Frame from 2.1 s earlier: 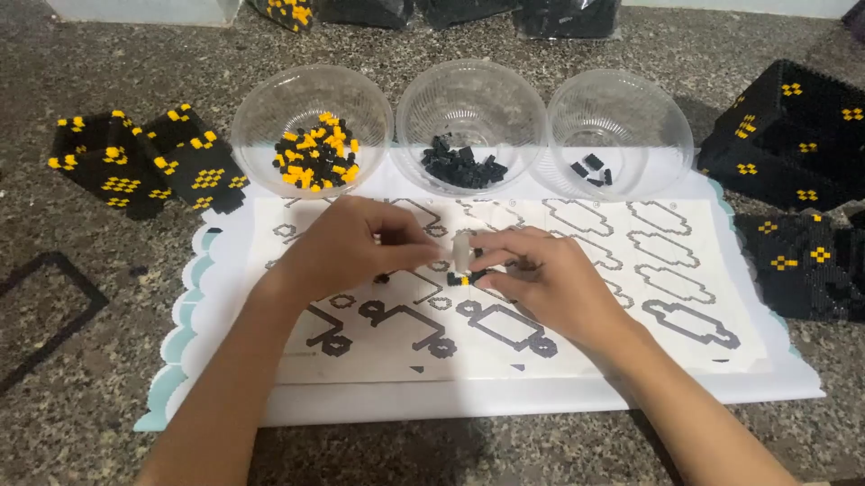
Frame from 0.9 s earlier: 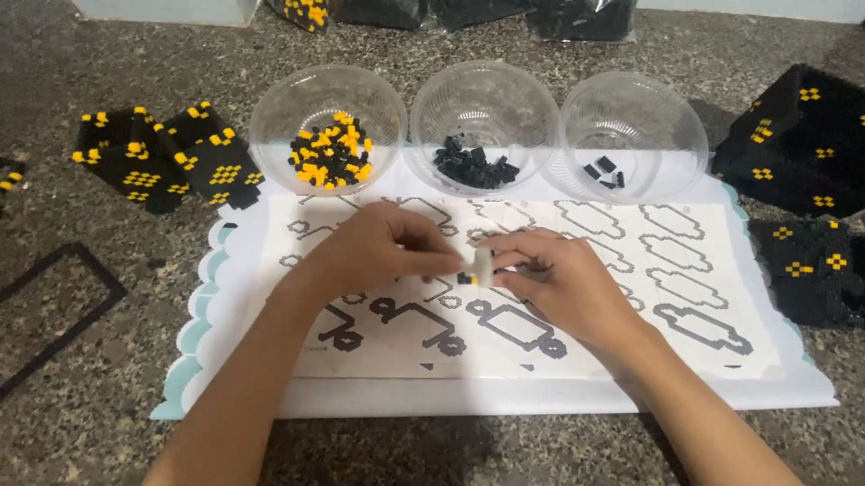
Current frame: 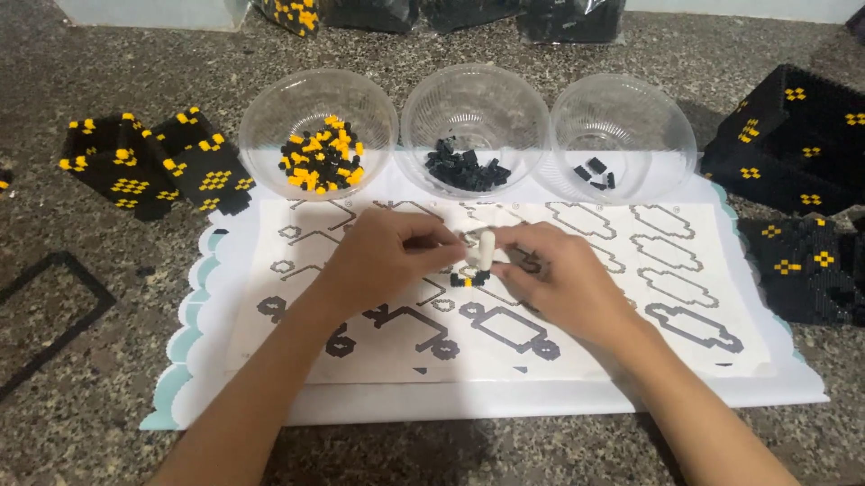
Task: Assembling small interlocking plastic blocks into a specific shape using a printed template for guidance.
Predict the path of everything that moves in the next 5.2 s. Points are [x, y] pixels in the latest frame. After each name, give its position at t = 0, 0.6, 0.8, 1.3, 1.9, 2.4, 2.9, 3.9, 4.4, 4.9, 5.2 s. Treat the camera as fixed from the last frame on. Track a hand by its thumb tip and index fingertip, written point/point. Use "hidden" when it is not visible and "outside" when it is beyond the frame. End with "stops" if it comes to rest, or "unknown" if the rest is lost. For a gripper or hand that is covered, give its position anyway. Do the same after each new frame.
small white plastic mallet: [484, 250] [468, 246] [457, 261] [463, 271] [476, 270] [454, 252] [462, 266] [444, 228] [438, 231] stops
short black block piece: [385, 278] [385, 278] [385, 278] [385, 278] [385, 278] [385, 278] [385, 278] [385, 278] [389, 303] [394, 332] [439, 289]
left hand: [462, 251]/[459, 248] [447, 253]/[440, 250] [435, 264]/[427, 261] [441, 267]/[433, 268] [456, 268]/[447, 270] [434, 253]/[429, 251] [440, 263]/[432, 259] [409, 229]/[415, 209] [387, 268]/[400, 249] [391, 339]/[399, 339] [438, 293]/[447, 297]
right hand: [498, 273]/[484, 244] [499, 273]/[481, 244] [499, 269]/[480, 243] [498, 269]/[481, 243] [499, 268]/[484, 243] [499, 270]/[481, 243] [499, 271]/[483, 244] [474, 284]/[463, 266] [483, 283]/[476, 275] [484, 283]/[479, 269] [484, 282]/[472, 260]

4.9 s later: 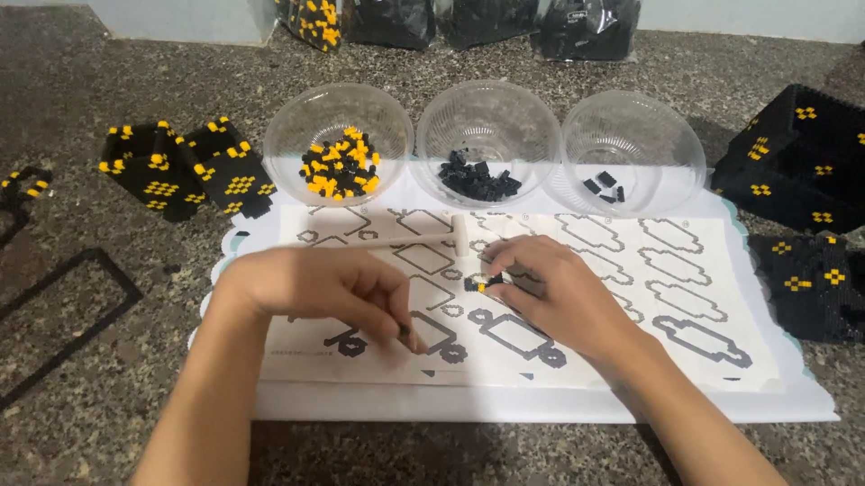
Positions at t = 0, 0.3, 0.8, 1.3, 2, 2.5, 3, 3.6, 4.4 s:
U-shaped black and yellow block assembly: [482, 285] [482, 286] [486, 285] [484, 277] [491, 261] [500, 254] [511, 248] stops
short black block piece: [404, 333] [450, 293] [466, 268] [466, 256] [466, 241] [468, 235] [482, 238] hidden hidden
left hand: [401, 341]/[409, 342] [448, 298]/[456, 303] [461, 267]/[468, 260] [464, 251]/[469, 248] [476, 255]/[480, 234] [480, 251]/[477, 224] [475, 242]/[480, 223] [479, 245]/[482, 229] [479, 244]/[482, 232]
right hand: [492, 291]/[488, 278] [492, 290]/[481, 269] [492, 294]/[486, 264] [501, 286]/[485, 277] [506, 273]/[499, 263] [479, 267]/[478, 245] [501, 261]/[496, 237] [497, 263]/[490, 238] [496, 266]/[486, 241]

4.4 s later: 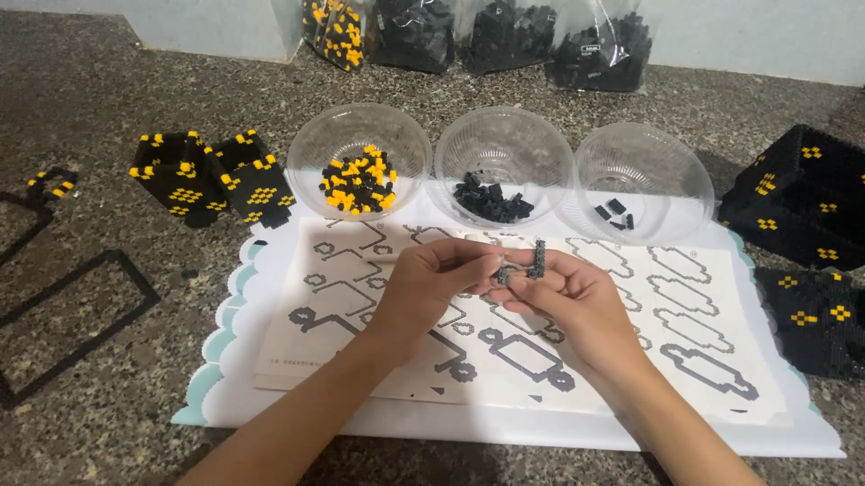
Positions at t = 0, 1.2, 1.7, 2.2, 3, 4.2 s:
small white plastic mallet: hidden hidden hidden [465, 252] [485, 288] [522, 297]
U-shaped black and yellow block assembly: [520, 270] [525, 269] [525, 273] [515, 302] [518, 301] [541, 295]
left hand: [495, 264]/[497, 251] [503, 271]/[502, 244] [503, 272]/[502, 245] [432, 248]/[434, 229] [471, 289]/[474, 295] [494, 295]/[499, 290]
right hand: [511, 286]/[502, 261] [514, 287]/[516, 247] [510, 293]/[522, 235] [528, 306]/[528, 260] [525, 301]/[515, 274] [532, 316]/[515, 257]

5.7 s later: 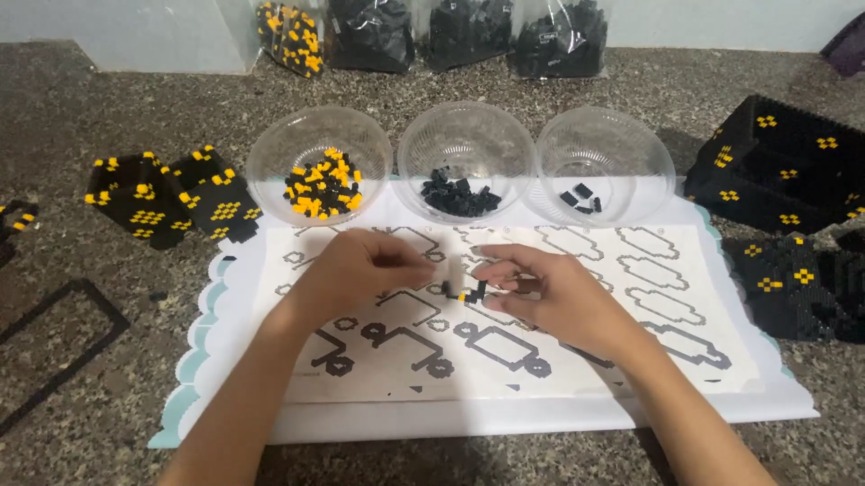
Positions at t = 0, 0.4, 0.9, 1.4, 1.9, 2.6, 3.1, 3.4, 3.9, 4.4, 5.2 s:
small white plastic mallet: [453, 274] [459, 282] [458, 277] [452, 277] [429, 248] hidden hidden hidden hidden hidden hidden
U-shaped black and yellow block assembly: [465, 296] [467, 296] [465, 297] [465, 294] [467, 291] [465, 295] [468, 281] [461, 247] [472, 259] stops
left hand: [431, 278]/[430, 267] [438, 281]/[439, 270] [433, 283]/[434, 272] [430, 277]/[430, 269] [408, 249]/[406, 236] [439, 296]/[444, 251] [443, 282]/[448, 241] [439, 254]/[439, 226] [446, 261]/[446, 237] stops
right hand: [492, 310]/[475, 256] [492, 309]/[477, 256] [490, 310]/[477, 257] [490, 309]/[475, 258] [474, 308]/[470, 242] [484, 302]/[471, 232] [482, 300]/[478, 229] [499, 263]/[493, 230] [495, 266]/[488, 248] [496, 263]/[486, 252] [496, 261]/[484, 256]

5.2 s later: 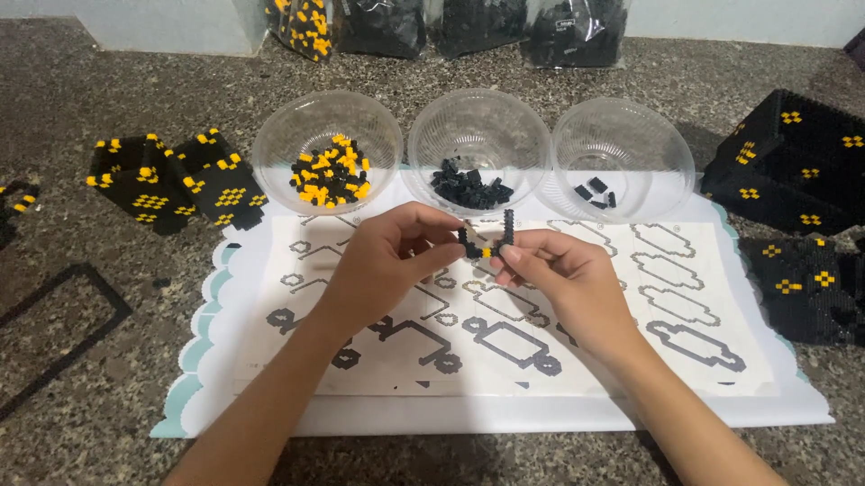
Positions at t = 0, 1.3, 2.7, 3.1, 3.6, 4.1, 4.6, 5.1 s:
U-shaped black and yellow block assembly: [487, 251] [485, 246] [404, 208] [443, 245] [444, 237] [477, 246] [512, 245] [532, 236]
left hand: [457, 250]/[460, 229] [461, 248]/[466, 232] [402, 191]/[405, 151] [445, 229]/[446, 203] [449, 225]/[455, 207] [479, 251]/[475, 204] [494, 250]/[502, 218] [504, 235]/[508, 218]
right hand: [509, 255]/[496, 249] [518, 248]/[499, 248] [503, 274]/[475, 263] [495, 272]/[482, 257] [497, 271]/[482, 259] [495, 265]/[489, 257] [517, 245]/[509, 237] [515, 250]/[512, 236]

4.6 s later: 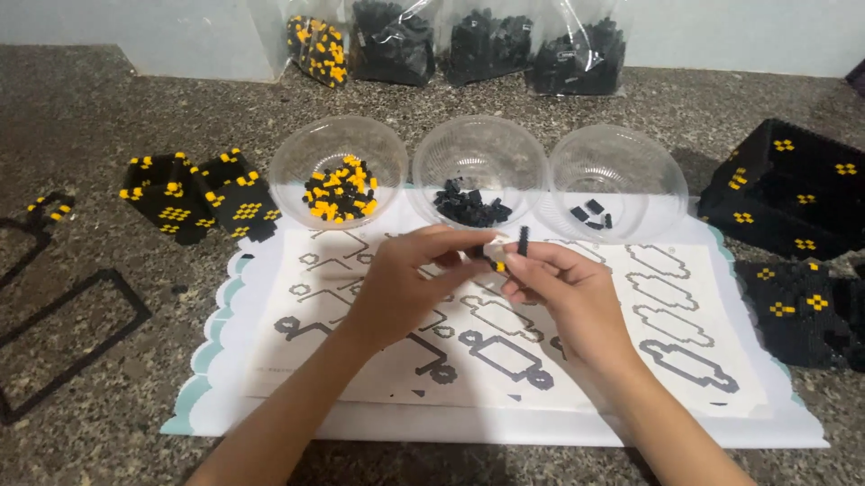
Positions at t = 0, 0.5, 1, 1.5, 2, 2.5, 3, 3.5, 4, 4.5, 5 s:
U-shaped black and yellow block assembly: [504, 262] [523, 254] [562, 229] [546, 233] [533, 242] [548, 234] [548, 235] [529, 245] [529, 248] [526, 251] [518, 258]
tiny black block: hidden hidden hidden hidden [464, 227] [456, 225] [449, 223] [442, 221] [458, 235] [463, 233] [467, 244]
left hand: [485, 266]/[494, 235] [494, 251]/[499, 236] [460, 178]/[457, 180] [476, 144]/[477, 147] [465, 242]/[466, 208] [435, 251]/[443, 272] [421, 210]/[436, 229] [441, 230]/[449, 212] [459, 244]/[466, 225] [456, 237]/[469, 226] [460, 251]/[469, 237]
right hand: [509, 262]/[503, 254] [507, 267]/[506, 253] [551, 234]/[542, 232] [540, 237]/[529, 229] [525, 246]/[506, 246] [540, 243]/[541, 257] [537, 243]/[534, 255] [515, 256]/[509, 244] [515, 258]/[513, 252] [512, 263]/[508, 253] [501, 268]/[497, 256]

